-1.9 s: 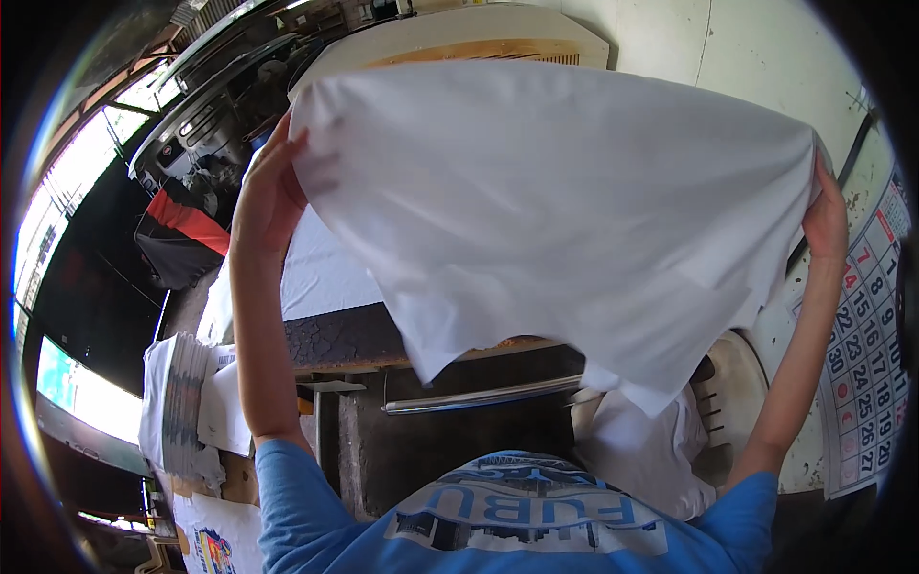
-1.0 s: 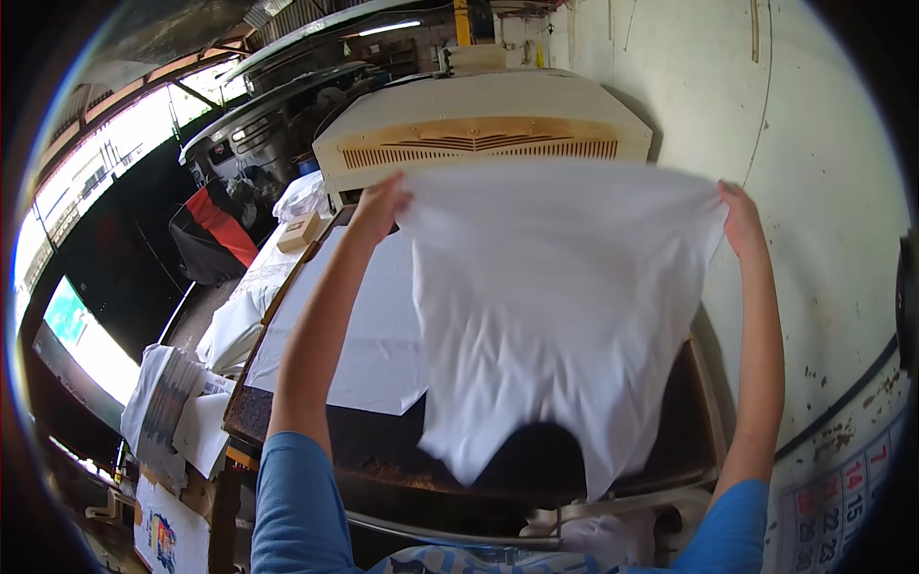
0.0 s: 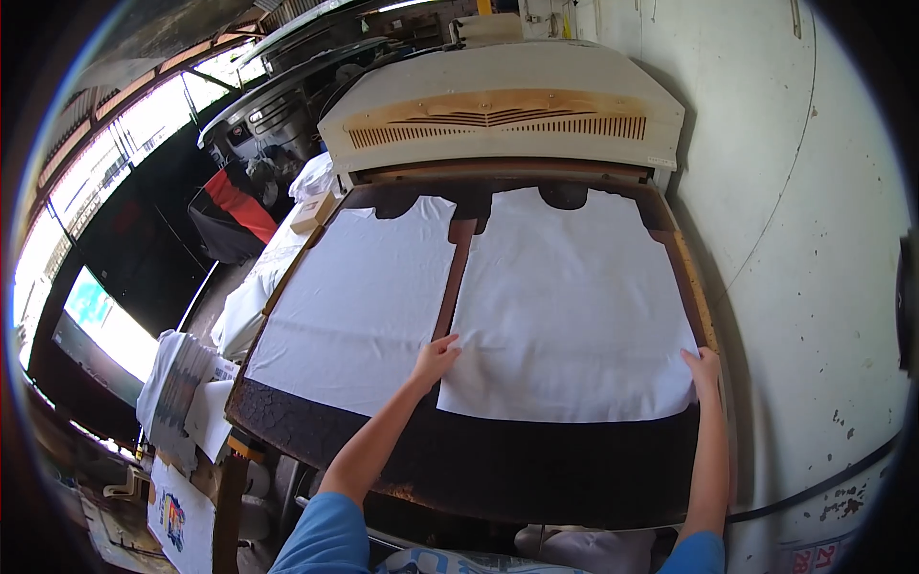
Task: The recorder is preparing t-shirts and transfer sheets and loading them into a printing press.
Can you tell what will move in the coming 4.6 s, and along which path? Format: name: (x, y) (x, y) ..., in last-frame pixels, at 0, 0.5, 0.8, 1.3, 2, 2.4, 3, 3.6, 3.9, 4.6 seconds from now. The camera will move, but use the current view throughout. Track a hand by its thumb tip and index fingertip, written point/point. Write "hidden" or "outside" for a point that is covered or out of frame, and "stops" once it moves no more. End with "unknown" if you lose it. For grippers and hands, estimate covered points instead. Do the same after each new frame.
white t-shirt panel: (567, 304) (564, 321) (546, 339) (539, 312) stops
printed transfer sheet: (210, 416) (210, 416) (210, 416) (210, 416) (210, 416) (208, 414) (216, 418) (154, 365) (167, 332) (328, 276)
left hand: (457, 352)/(455, 337) (436, 394)/(438, 389) (420, 417)/(420, 404) (275, 535)/(274, 527) (204, 493)/(205, 489) (217, 448)/(216, 452) (220, 455)/(213, 454) (144, 375)/(139, 359) (155, 341)/(152, 327) (289, 308)/(290, 291)
right hand: (685, 351)/(691, 356) (708, 397)/(711, 402) (710, 395)/(716, 395) (393, 445)/(397, 436) (233, 420)/(235, 418) (227, 394)/(228, 394) (212, 416)/(216, 418) (183, 324)/(203, 330) (185, 295)/(228, 290) (371, 323)/(380, 313)

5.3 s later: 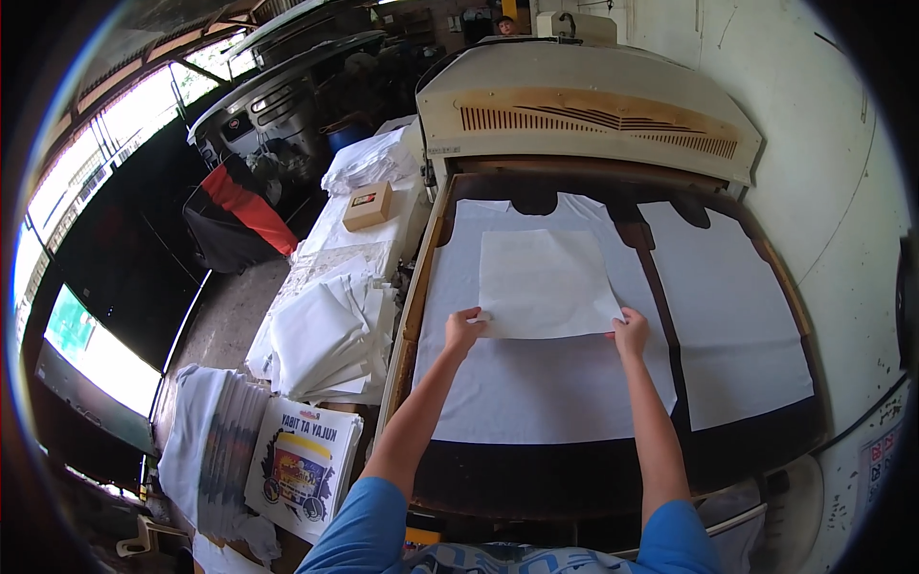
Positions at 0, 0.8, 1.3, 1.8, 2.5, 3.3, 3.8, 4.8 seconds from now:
printed transfer sheet: (302, 468) (302, 468) (302, 468) (306, 472) (376, 571) (747, 410) (727, 385) (724, 288)
left hand: (483, 324)/(479, 310) (475, 332)/(477, 320) (363, 429)/(360, 421) (348, 520)/(348, 521) outside/(305, 570) (639, 480)/(635, 486) (680, 428)/(675, 406) (708, 344)/(700, 325)
right hand: (616, 320)/(621, 311) (619, 328)/(622, 320) (672, 373)/(674, 360) (601, 425)/(604, 413) (494, 567)/(467, 550) (764, 483)/(773, 467) (768, 427)/(767, 414) (761, 326)/(759, 317)

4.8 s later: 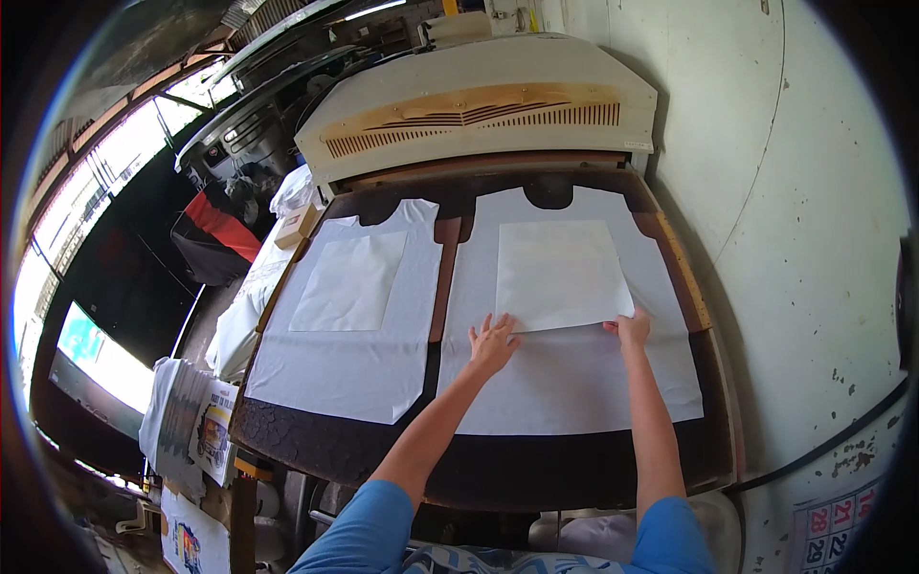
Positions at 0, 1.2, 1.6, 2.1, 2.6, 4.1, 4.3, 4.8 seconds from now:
white t-shirt panel: (567, 316) (562, 318) (566, 321) (563, 314) (563, 314) (517, 316) (518, 300) (520, 243)
sliding press tray with metal handle: (467, 330) (467, 330) (467, 330) (467, 330) (467, 330) (428, 341) (416, 326) (419, 278)
printed transfer sheet: (349, 283) (349, 283) (349, 283) (349, 283) (349, 283) (345, 276) (350, 263) (364, 225)
printed transfer sheet: (560, 274) (564, 273) (564, 273) (564, 273) (564, 273) (519, 280) (519, 259) (519, 209)
left hand: (518, 339)/(512, 318) (440, 416)/(435, 416) (443, 420)/(437, 419) (522, 348)/(511, 325) (506, 395)/(502, 367) (364, 486)/(363, 489) (372, 464)/(369, 468) (385, 390)/(383, 395)
right hand: (620, 317)/(622, 307) (693, 410)/(698, 411) (703, 407)/(707, 406) (607, 335)/(618, 320) (603, 347)/(610, 325) (463, 502)/(461, 500) (470, 477)/(469, 474) (473, 390)/(473, 391)

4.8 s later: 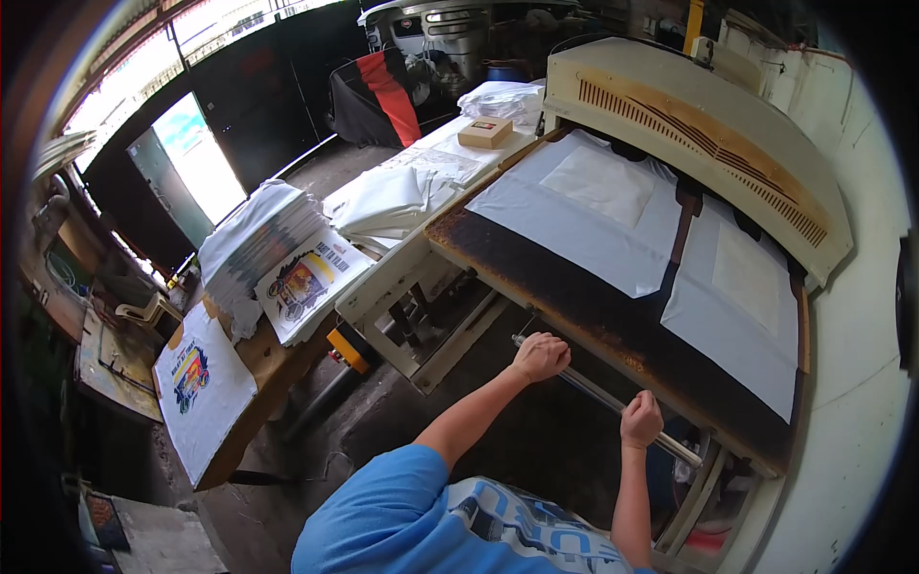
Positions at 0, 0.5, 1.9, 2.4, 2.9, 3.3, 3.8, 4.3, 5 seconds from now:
white t-shirt panel: (740, 301) (739, 265) hidden hidden hidden hidden hidden hidden hidden
sliding press tray with metal handle: (653, 273) (663, 240) (640, 173) (650, 152) (650, 152) hidden hidden hidden hidden
printed transfer sheet: (600, 182) (613, 165) hidden hidden hidden hidden hidden hidden hidden
printed transfer sheet: (748, 273) (746, 242) hidden hidden hidden hidden hidden hidden hidden
left hand: (567, 353)/(559, 355) (494, 296)/(486, 281) (451, 328)/(449, 343) (448, 324)/(446, 341) (446, 332)/(447, 351) (457, 323)/(443, 343) (461, 322)/(445, 343) (481, 349)/(456, 341) (559, 541)/(564, 540)
right hand: (642, 399)/(641, 399) (679, 329)/(678, 334) (694, 231)/(697, 237) (689, 218)/(697, 219) (688, 206)/(701, 207) (687, 207)/(700, 208) (687, 205)/(701, 207) (561, 220)/(559, 204) (465, 294)/(481, 291)

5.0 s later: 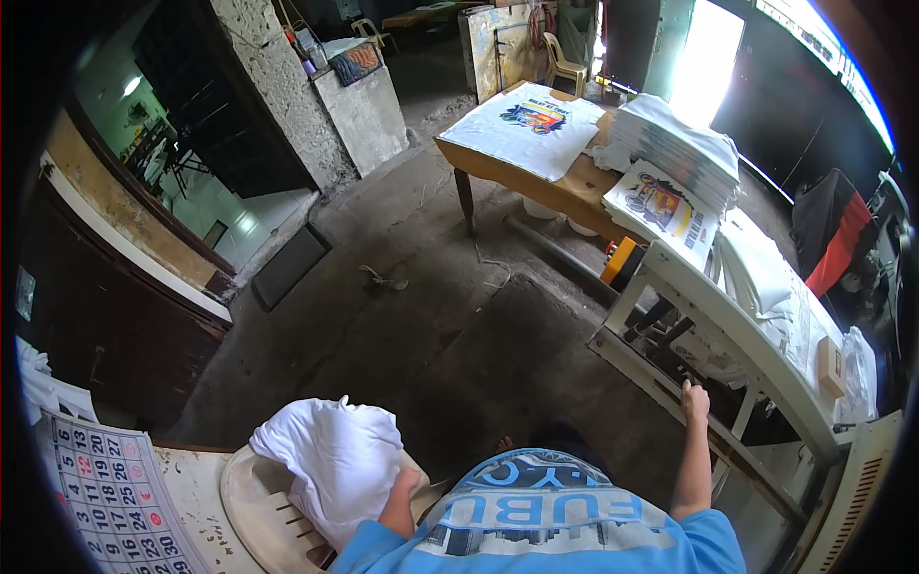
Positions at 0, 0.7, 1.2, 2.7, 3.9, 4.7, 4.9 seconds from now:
left hand: (416, 470)/(415, 475) (427, 294)/(427, 293) (541, 240)/(547, 240) (565, 181)/(565, 164) (563, 183)/(562, 168) (592, 190)/(599, 175) (615, 202)/(629, 190)
right hand: (687, 377)/(690, 395) (689, 274)/(693, 282) (685, 280)/(689, 289) (595, 292)/(643, 290) (633, 280)/(645, 300) (656, 320)/(642, 327) (654, 321)/(641, 327)

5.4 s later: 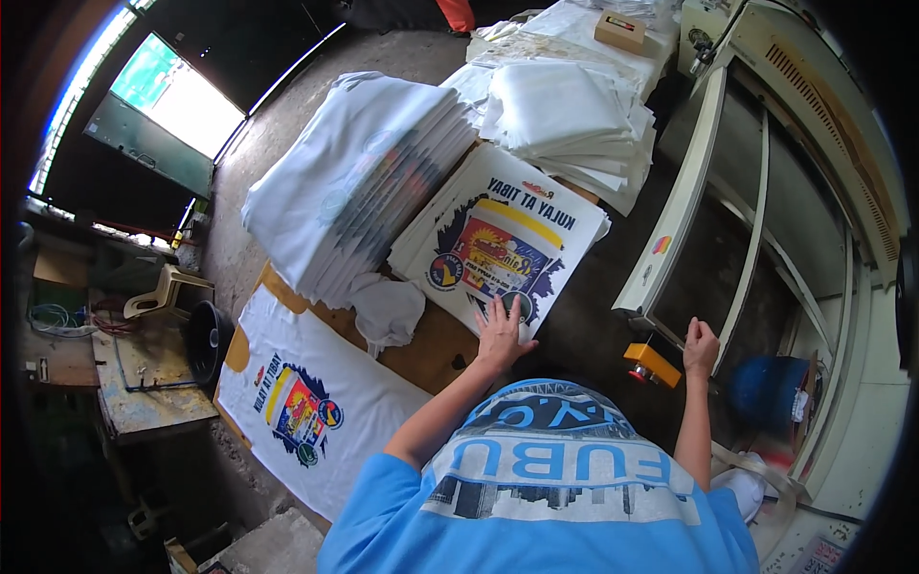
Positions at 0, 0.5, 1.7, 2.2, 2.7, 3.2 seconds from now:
printed transfer sheet: (498, 244) (475, 242) (381, 394) stops
printed transfer sheet: hidden (542, 266) (542, 266) (492, 254) (448, 252) (360, 381)
left hand: (531, 341)/(514, 296) (424, 317)/(435, 318) (439, 371)/(418, 356) (529, 329)/(525, 313) (428, 325)/(431, 316) (370, 456)/(376, 456)

